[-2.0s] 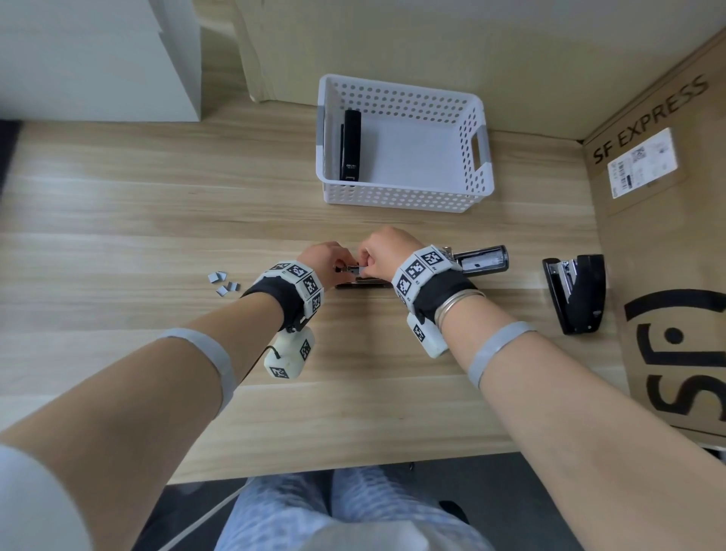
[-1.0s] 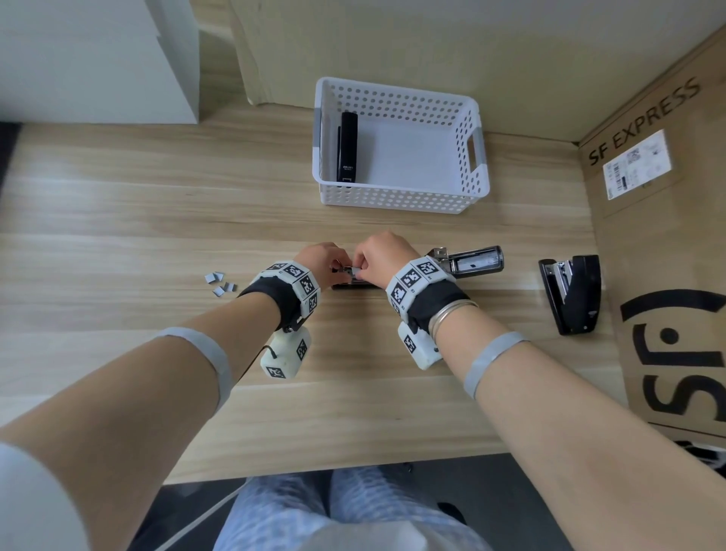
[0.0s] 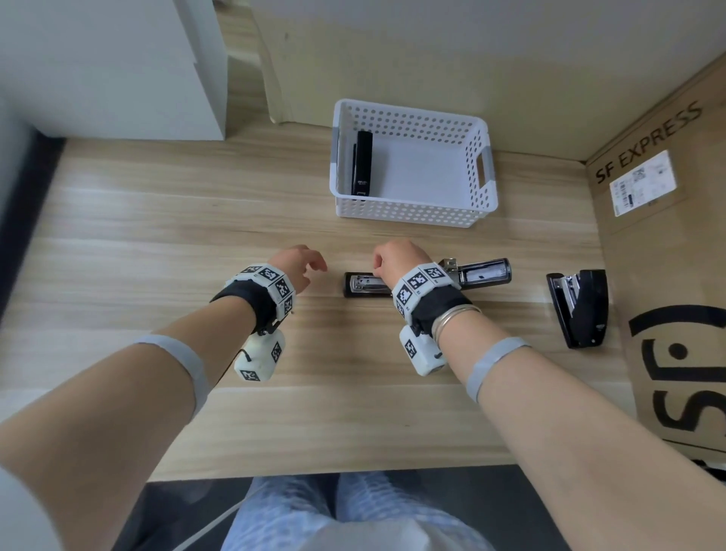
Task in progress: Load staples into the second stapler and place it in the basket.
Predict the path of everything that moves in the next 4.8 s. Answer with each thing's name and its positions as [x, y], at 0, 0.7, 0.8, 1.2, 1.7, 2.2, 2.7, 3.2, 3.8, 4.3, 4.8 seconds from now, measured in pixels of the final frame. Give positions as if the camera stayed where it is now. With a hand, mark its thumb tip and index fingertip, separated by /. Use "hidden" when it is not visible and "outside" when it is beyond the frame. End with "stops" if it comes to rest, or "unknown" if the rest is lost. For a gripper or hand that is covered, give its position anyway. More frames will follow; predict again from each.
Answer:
grey and black stapler: [437, 278] [437, 278] [437, 278] [437, 278] [437, 278] [432, 278] [438, 277] [418, 282] [359, 278] [379, 279] [410, 167]
silver staple strip: hidden hidden [298, 276] [354, 256] [361, 265] [359, 282] hidden hidden hidden hidden hidden
left hand: [304, 276]/[322, 268] [278, 289]/[284, 285] [300, 279]/[305, 272] [355, 266]/[348, 254] [360, 279]/[354, 259] [346, 285]/[354, 273] [352, 293]/[355, 272] [357, 293]/[355, 267] [355, 291]/[350, 271] [355, 296]/[360, 266] [346, 166]/[357, 143]
right hand: [382, 267]/[375, 271] [364, 267]/[358, 275] [357, 265]/[353, 271] [360, 265]/[352, 250] [366, 270]/[361, 258] [362, 279]/[358, 275] [378, 267]/[373, 266] [482, 283]/[474, 266] [363, 289]/[366, 267] [402, 298]/[392, 272] [418, 205]/[433, 178]

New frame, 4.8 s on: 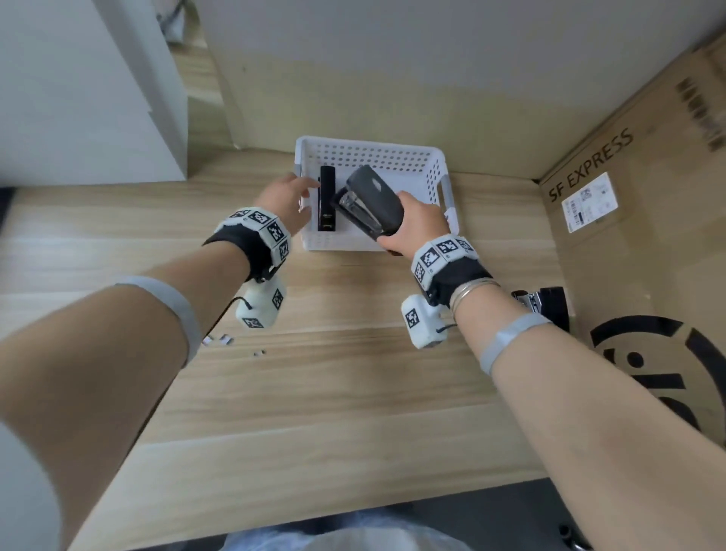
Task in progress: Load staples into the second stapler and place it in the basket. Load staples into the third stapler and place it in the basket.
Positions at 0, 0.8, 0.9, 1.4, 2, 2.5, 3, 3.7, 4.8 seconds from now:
grey and black stapler: [371, 202] [363, 184] [363, 184] [363, 193] stops
black stapler: [547, 306] [547, 306] [547, 306] [547, 306] [533, 309] [405, 293] [380, 304] [384, 304] [337, 324]
left hand: [308, 205]/[317, 182] [298, 185]/[304, 189] [298, 186]/[304, 188] [378, 213]/[386, 218] [440, 288]/[447, 293] [379, 297]/[379, 276] [351, 312]/[346, 302] [350, 313]/[344, 302] [255, 353]/[261, 346]
right hand: [381, 238]/[393, 212] [354, 214]/[374, 197] [352, 210]/[375, 196] [463, 225]/[462, 222] [550, 329]/[566, 318] [430, 300]/[417, 283] [394, 319]/[391, 296] [415, 309]/[410, 300] [345, 274]/[324, 280]

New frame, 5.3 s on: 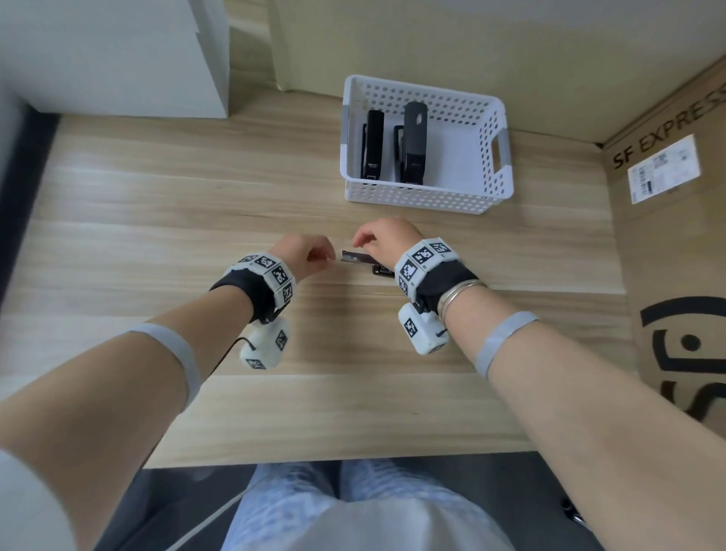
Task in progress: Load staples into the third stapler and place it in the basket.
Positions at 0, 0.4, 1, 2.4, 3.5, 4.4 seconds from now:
black stapler: [386, 268] [386, 268] [411, 261] [406, 263] [418, 261] [411, 266]
silver staple strip: [332, 259] [351, 244] [361, 257] [356, 257] [350, 255] [367, 247]
left hand: [328, 262]/[330, 258] [356, 251]/[352, 228] [348, 266]/[353, 251] [333, 254]/[342, 249] [339, 258]/[344, 246] [364, 250]/[362, 247]
right hand: [366, 242]/[352, 245] [355, 253]/[343, 243] [369, 254]/[367, 254] [368, 249]/[371, 254] [364, 247]/[362, 246] [365, 251]/[364, 246]

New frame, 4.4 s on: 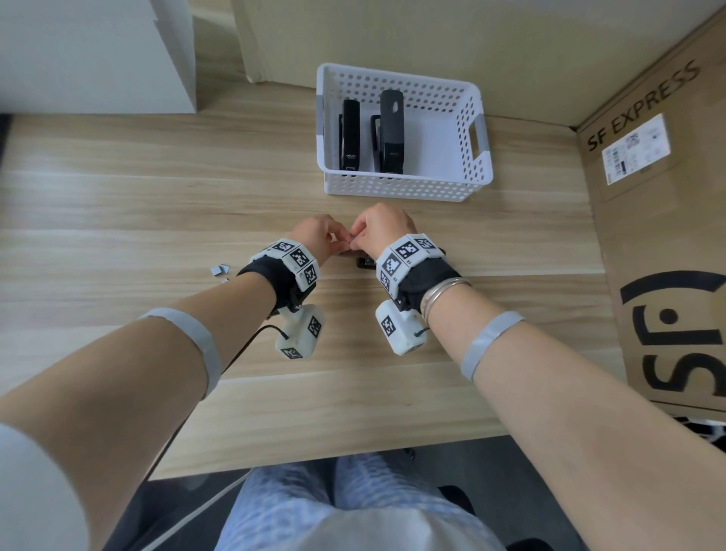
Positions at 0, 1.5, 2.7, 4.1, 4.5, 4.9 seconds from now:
left hand: [348, 243]/[345, 241] [331, 247]/[333, 241] [345, 249]/[357, 251] [342, 231]/[345, 233] [331, 229]/[335, 229] [340, 237]/[341, 238]
right hand: [348, 244]/[347, 239] [363, 248]/[359, 247] [374, 234]/[362, 227] [341, 230]/[342, 226] [348, 238]/[344, 237] [353, 234]/[347, 233]

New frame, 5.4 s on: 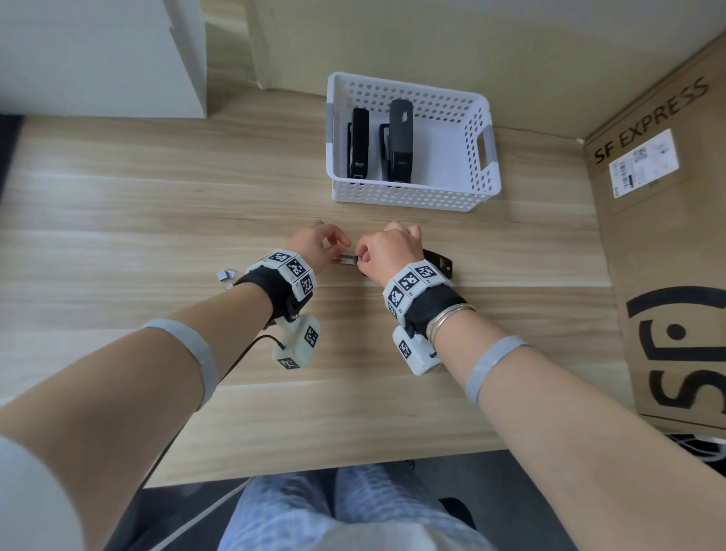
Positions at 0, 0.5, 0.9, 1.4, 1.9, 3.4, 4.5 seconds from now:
silver staple strip: hidden hidden hidden hidden hidden [348, 244] [348, 259]
left hand: [342, 242]/[346, 242] [335, 245]/[338, 245] [324, 243]/[328, 242] [234, 284]/[241, 261] [273, 263]/[275, 258] [325, 242]/[333, 233] [305, 248]/[310, 232]
right hand: [362, 253]/[357, 254] [362, 255]/[358, 256] [359, 256]/[361, 259] [355, 239]/[345, 247] [353, 239]/[346, 247] [344, 240]/[343, 242] [362, 250]/[366, 254]

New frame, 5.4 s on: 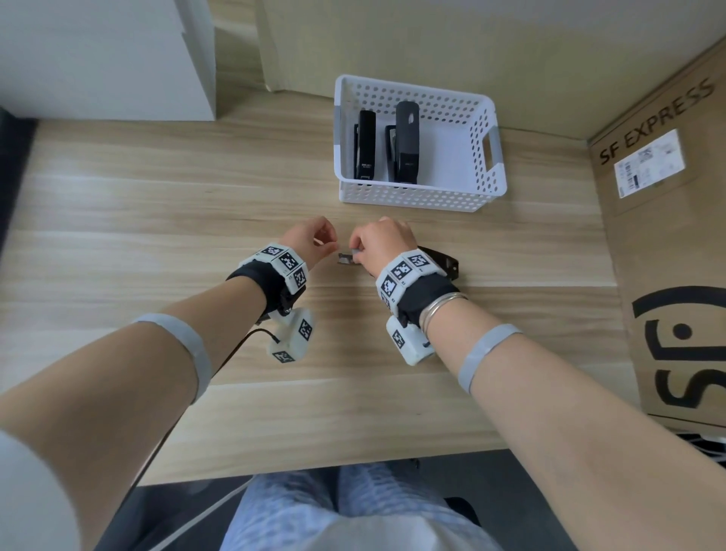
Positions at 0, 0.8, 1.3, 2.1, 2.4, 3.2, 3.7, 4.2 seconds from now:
silver staple strip: hidden hidden hidden [306, 260] [341, 244] [360, 260] stops
left hand: [335, 245]/[335, 242] [318, 255]/[325, 250] [257, 276]/[259, 266] [306, 265]/[310, 258] [340, 253]/[336, 240] [357, 283]/[330, 265] [323, 278]/[323, 271] [318, 277]/[322, 273]
right hand: [353, 247]/[351, 246] [360, 251]/[363, 256] [359, 227]/[368, 244] [365, 227]/[364, 243] [354, 241]/[342, 230] [370, 228]/[362, 235] [373, 236]/[362, 244] [365, 239]/[356, 247]

